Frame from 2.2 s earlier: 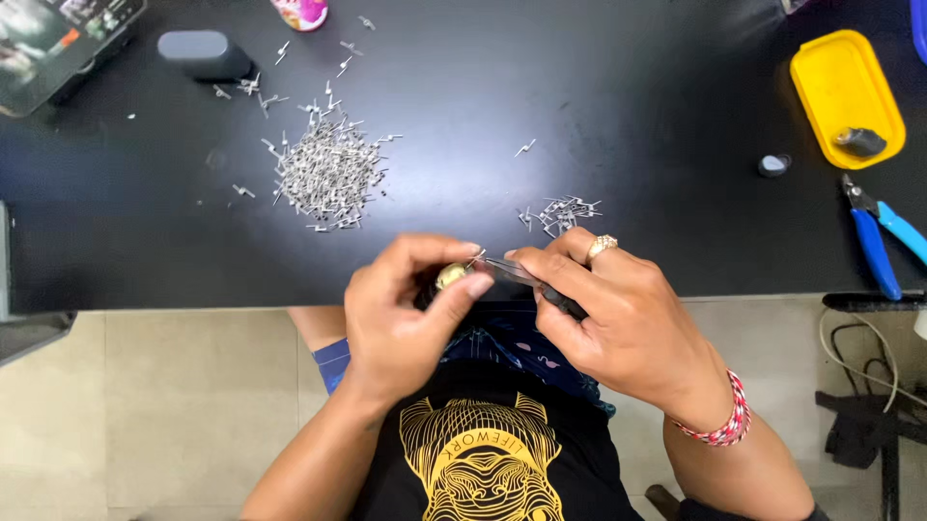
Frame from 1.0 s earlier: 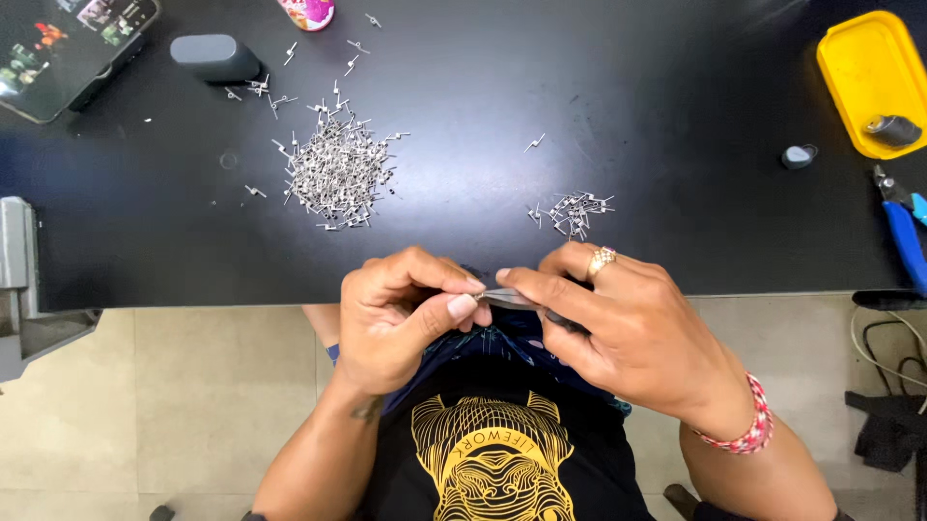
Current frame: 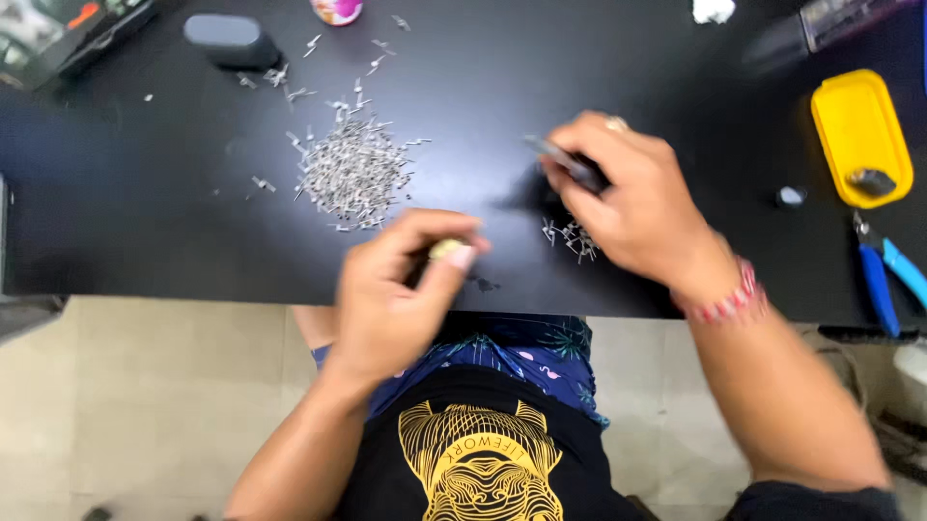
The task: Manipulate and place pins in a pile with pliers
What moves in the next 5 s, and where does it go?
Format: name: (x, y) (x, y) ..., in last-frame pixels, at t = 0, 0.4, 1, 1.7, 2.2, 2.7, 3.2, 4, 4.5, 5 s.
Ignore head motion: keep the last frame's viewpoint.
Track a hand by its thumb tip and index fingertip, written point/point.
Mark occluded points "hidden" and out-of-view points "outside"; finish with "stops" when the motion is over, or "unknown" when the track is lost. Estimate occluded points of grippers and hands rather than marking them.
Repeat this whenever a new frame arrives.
black-handled pliers: (566, 161) (584, 248) (579, 264) (540, 270) (547, 286) (565, 283) (534, 292) (634, 248) (671, 212) (616, 283)
black pin holder with brass tip: (440, 255) (474, 284) (462, 287) (452, 278) (447, 291) (450, 292) (445, 298) (328, 216) (478, 272) (507, 308)
small silver spring pin: (536, 233) (523, 261) (487, 241) (486, 249) (488, 261) (474, 262) (481, 284) hidden hidden hidden
left hand: (463, 247)/(472, 233) (507, 274)/(506, 267) (476, 252)/(484, 246) (474, 249)/(473, 250) (480, 281)/(476, 270) (470, 270)/(470, 245) (473, 290)/(471, 286) (344, 190)/(344, 196) (494, 283)/(501, 250) (550, 297)/(546, 296)
right hand: (549, 163)/(552, 165) (543, 254)/(553, 246) (558, 274)/(552, 247) (549, 279)/(518, 254) (557, 288)/(523, 265) (570, 287)/(536, 256) (553, 285)/(520, 264) (645, 242)/(626, 244) (678, 215)/(671, 206) (571, 289)/(591, 289)

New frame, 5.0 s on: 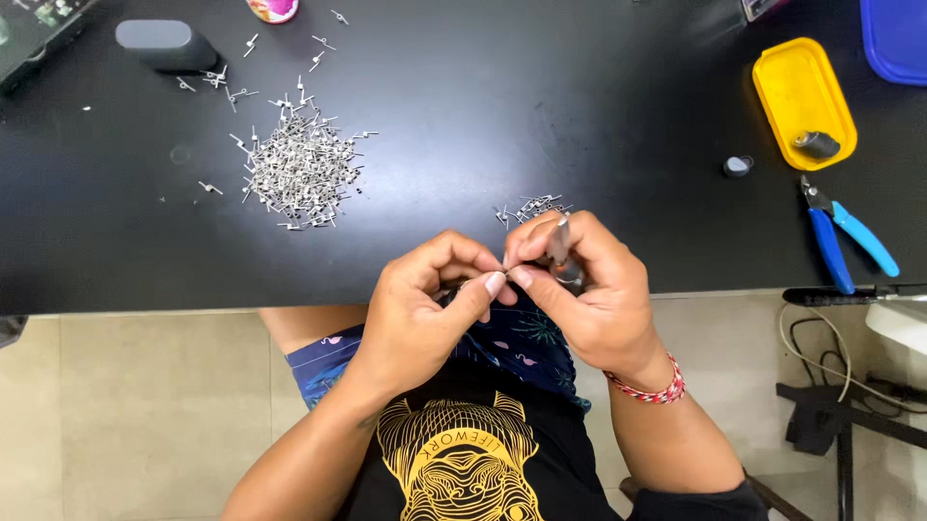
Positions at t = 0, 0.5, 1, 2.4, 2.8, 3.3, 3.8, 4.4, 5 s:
black-handled pliers: (561, 258) (515, 260) (518, 270) (614, 232) (565, 225) (607, 253) (604, 255) (594, 265) (523, 274)
black pin holder with brass tip: (459, 292) (435, 290) (435, 268) (334, 264) (357, 245) (483, 294) (471, 291) (448, 285) (442, 300)
small silver spring pin: (505, 272) (455, 243) (464, 243) hidden hidden hidden hidden hidden hidden
small silver spring pin: hidden hidden hidden hidden hidden (533, 276) (526, 267) (496, 259) (469, 251)
left hand: (499, 278)/(497, 278) (447, 255)/(449, 251) (462, 264)/(469, 239) (348, 234)/(344, 204) (367, 246)/(366, 215) (518, 288)/(520, 254) (504, 284)/(500, 249) (482, 267)/(491, 259) (458, 261)/(465, 255)
right hand: (518, 268)/(537, 266) (531, 269)/(501, 242) (528, 280)/(497, 253) (609, 235)/(602, 226) (588, 226)/(567, 225) (544, 275)/(575, 260) (548, 263)/(576, 252) (548, 270)/(563, 259) (536, 276)/(500, 249)

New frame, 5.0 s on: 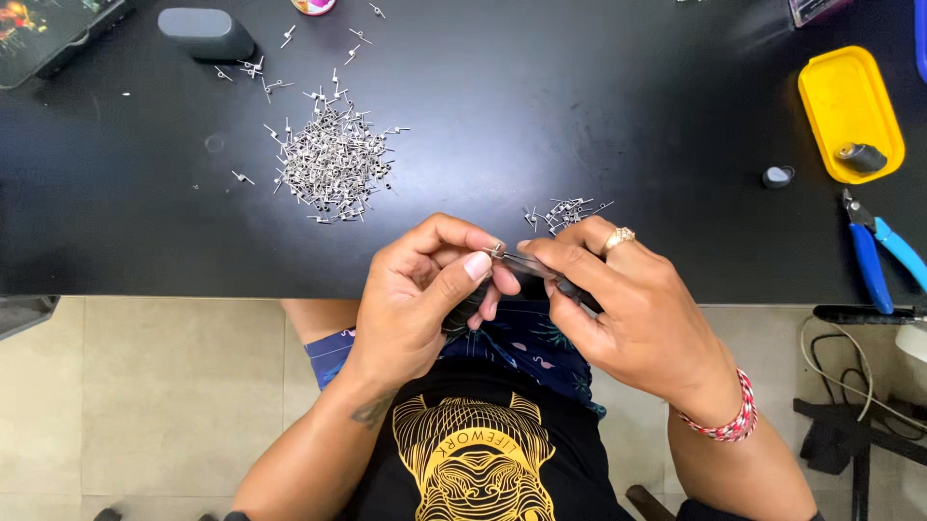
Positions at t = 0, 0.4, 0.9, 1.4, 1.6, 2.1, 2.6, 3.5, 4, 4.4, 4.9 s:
black-handled pliers: (550, 276) (543, 281) (543, 283) (545, 287) (556, 286) (527, 319) (648, 228) (593, 265) (558, 273) (548, 270) (537, 286)
black pin holder with brass tip: (468, 298) (447, 274) (447, 296) (461, 304) (452, 281) (440, 313) (262, 193) (484, 291) (462, 293) (464, 299) (443, 277)
small silver spring pin: (497, 250) (484, 253) (489, 257) (488, 269) (478, 264) (480, 311) hidden hidden hidden hidden hidden
small silver spring pin: hidden hidden hidden hidden hidden hidden hidden (539, 274) (490, 245) (494, 249) (478, 257)
left hand: (486, 260)/(493, 254) (487, 268)/(477, 246) (484, 269)/(475, 262) (478, 270)/(483, 270) (476, 273)/(467, 224) (473, 315)/(472, 307) (279, 161)/(275, 161) (523, 284)/(524, 278) (478, 252)/(485, 250) (481, 257)/(492, 250) (486, 269)/(470, 254)
right hand: (562, 278)/(528, 250) (557, 299)/(521, 263) (553, 296)/(523, 262) (563, 293)/(522, 266) (569, 285)/(535, 256) (548, 311)/(510, 294) (645, 230)/(637, 219) (549, 272)/(565, 269) (567, 279)/(537, 252) (564, 275)/(528, 249) (554, 300)/(523, 266)

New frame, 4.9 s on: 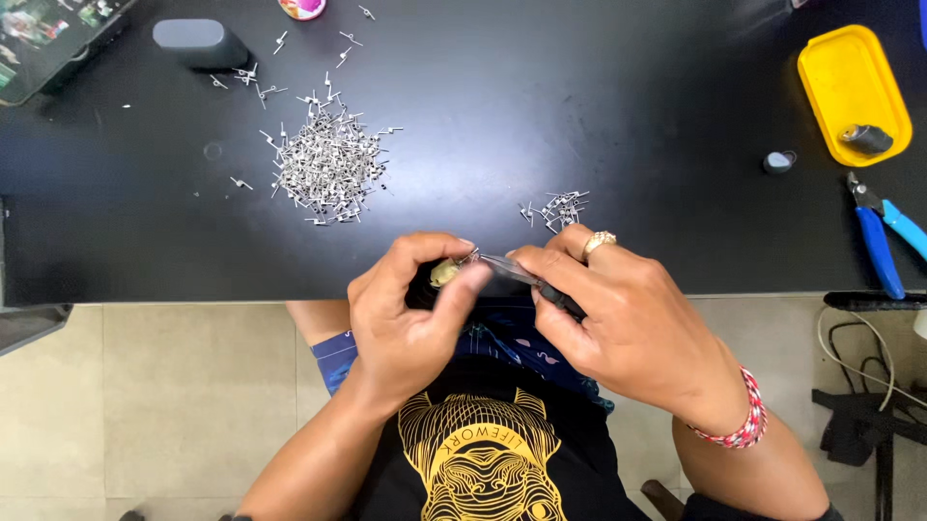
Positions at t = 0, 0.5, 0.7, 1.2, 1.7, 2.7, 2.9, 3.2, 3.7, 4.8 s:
black-handled pliers: (533, 282) (528, 283) (530, 295) (619, 225) (576, 217) (607, 244) (581, 246) (564, 268) (528, 263) (537, 282)
black pin holder with brass tip: (437, 276) (433, 298) (444, 331) (355, 261) (333, 261) (488, 280) (484, 284) (451, 287) (446, 291) (456, 304)
small silver spring pin: (472, 255) (473, 263) (471, 281) hidden hidden hidden hidden hidden hidden hidden
small silver spring pin: hidden hidden hidden hidden hidden (538, 260) (523, 261) (476, 236) (474, 240) (481, 264)
left hand: (480, 266)/(464, 252) (468, 276)/(460, 270) (466, 296)/(450, 297) (359, 223)/(361, 215) (339, 217)/(339, 183) (520, 274)/(517, 247) (517, 278)/(506, 244) (466, 246)/(474, 240) (460, 248)/(468, 243) (470, 270)/(471, 265)
right hand: (550, 296)/(518, 263) (543, 295)/(512, 268) (543, 300)/(507, 282) (623, 242)/(605, 225) (608, 212)/(581, 213) (550, 262)/(582, 253) (534, 265)/(550, 247) (557, 265)/(537, 245) (538, 261)/(511, 239) (542, 282)/(511, 265)

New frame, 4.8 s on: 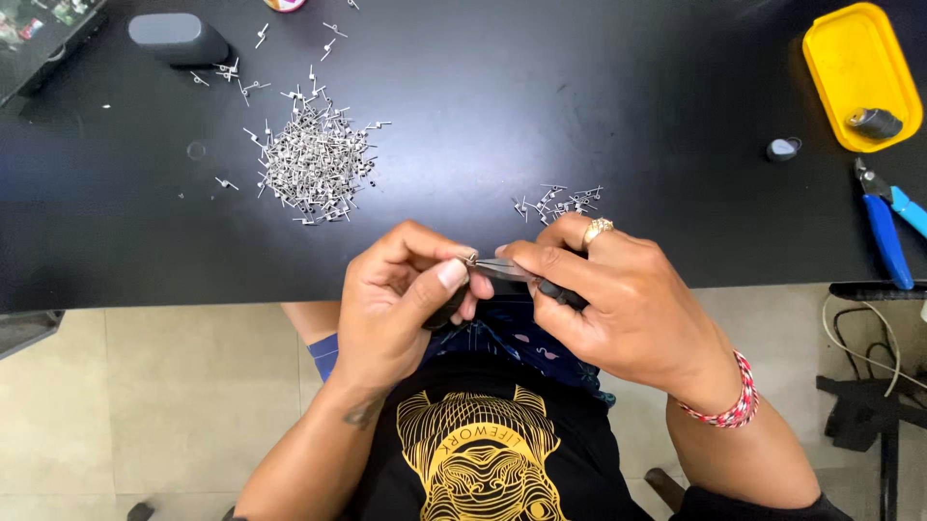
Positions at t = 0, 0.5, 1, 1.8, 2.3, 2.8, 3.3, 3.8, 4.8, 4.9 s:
black-handled pliers: (530, 278) (515, 274) (564, 289) (642, 180) (622, 247) (572, 261) (549, 255) (546, 263) stops
black pin holder with brass tip: (448, 302) (427, 284) (377, 312) (436, 240) (496, 278) (456, 286) (461, 292) (442, 262) (449, 280) (452, 302)
small silver spring pin: (472, 260) (466, 267) (433, 306) hidden hidden hidden hidden hidden hidden hidden
small silver spring pin: hidden hidden hidden hidden (557, 262) (489, 228) (495, 236) (482, 230) (494, 251) (496, 253)
left hand: (460, 267)/(462, 262) (457, 274)/(456, 265) (427, 307)/(425, 299) (453, 250)/(454, 215) (541, 265)/(533, 266) (473, 235)/(485, 230) (480, 242)/(491, 236) (475, 247)/(473, 218) (482, 277)/(483, 247) (481, 269)/(486, 255)
right hand: (536, 277)/(503, 260) (533, 276)/(500, 245) (567, 294)/(546, 268) (627, 182)/(626, 181) (566, 256)/(591, 247) (567, 265)/(542, 238) (555, 253)/(522, 232) (558, 273)/(530, 248) (541, 270)/(519, 257) (539, 268)/(516, 257)

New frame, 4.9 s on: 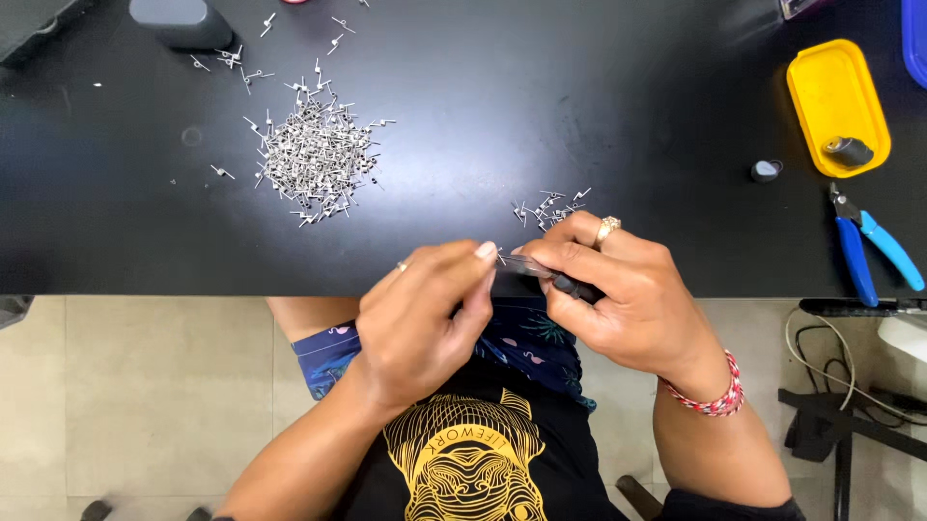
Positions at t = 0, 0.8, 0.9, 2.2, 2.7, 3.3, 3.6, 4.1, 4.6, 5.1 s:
black-handled pliers: (549, 275) (548, 274) (546, 273) (557, 283) (530, 301) (507, 221) (532, 208) (556, 231) (526, 260) (513, 258)
black pin holder with brass tip: (455, 302) (455, 279) (449, 279) (450, 281) (439, 297) (343, 248) (435, 264) (450, 274) (421, 285) (431, 262)
small silver spring pin: (500, 256) (490, 256) (486, 253) (477, 268) (476, 293) hidden hidden hidden hidden hidden
small silver spring pin: hidden hidden hidden hidden hidden hidden hidden (494, 249) (448, 230) (456, 234)
left hand: (485, 271)/(492, 258) (485, 278)/(481, 265) (489, 275)/(477, 252) (474, 278)/(467, 245) (467, 297)/(462, 292) (353, 222)/(357, 205) (468, 257)/(474, 239) (486, 265)/(480, 257) (435, 239)/(443, 236) (455, 254)/(463, 230)
right hand: (540, 273)/(518, 262) (551, 274)/(522, 252) (554, 274)/(521, 253) (564, 282)/(533, 253) (548, 290)/(510, 275) (535, 217)/(513, 217) (530, 204)/(510, 199) (509, 243)/(528, 234) (534, 262)/(503, 237) (528, 262)/(499, 238)

